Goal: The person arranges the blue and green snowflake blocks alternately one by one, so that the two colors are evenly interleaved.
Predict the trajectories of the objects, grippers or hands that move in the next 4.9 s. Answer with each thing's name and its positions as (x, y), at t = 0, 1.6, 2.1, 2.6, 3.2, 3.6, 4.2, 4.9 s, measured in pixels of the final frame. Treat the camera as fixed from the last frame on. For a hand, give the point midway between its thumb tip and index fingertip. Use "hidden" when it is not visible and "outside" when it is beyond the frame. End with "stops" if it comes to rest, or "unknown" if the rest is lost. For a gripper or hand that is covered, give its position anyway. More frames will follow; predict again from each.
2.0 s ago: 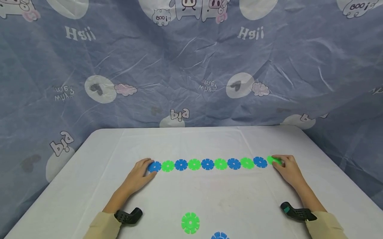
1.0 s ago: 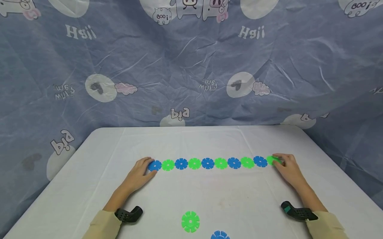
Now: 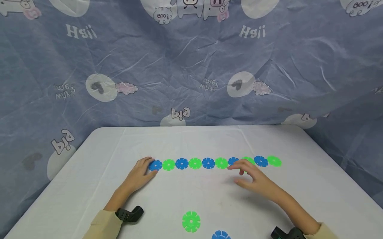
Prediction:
blue snowflake block: (221, 236) (220, 235) (220, 236) (221, 235) (230, 228) (245, 194) (278, 156) (289, 159)
right hand: (235, 174) (222, 238) (223, 238) (225, 237) (235, 223) (248, 188) (286, 151) (299, 160)

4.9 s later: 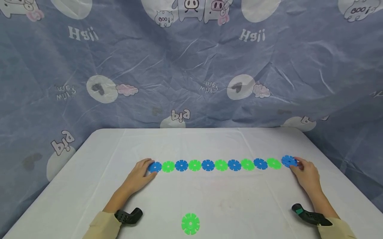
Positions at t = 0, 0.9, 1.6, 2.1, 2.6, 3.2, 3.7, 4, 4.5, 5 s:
right hand: (298, 163) (294, 164) (293, 164) (289, 157) (244, 159) (204, 200) (195, 221) stops

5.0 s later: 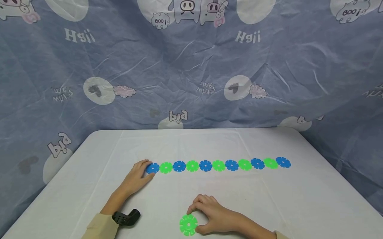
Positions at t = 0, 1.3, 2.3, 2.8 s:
green snowflake block: (189, 225) (217, 187) (293, 156) (298, 160)
right hand: (195, 223) (222, 183) (301, 153) (309, 162)

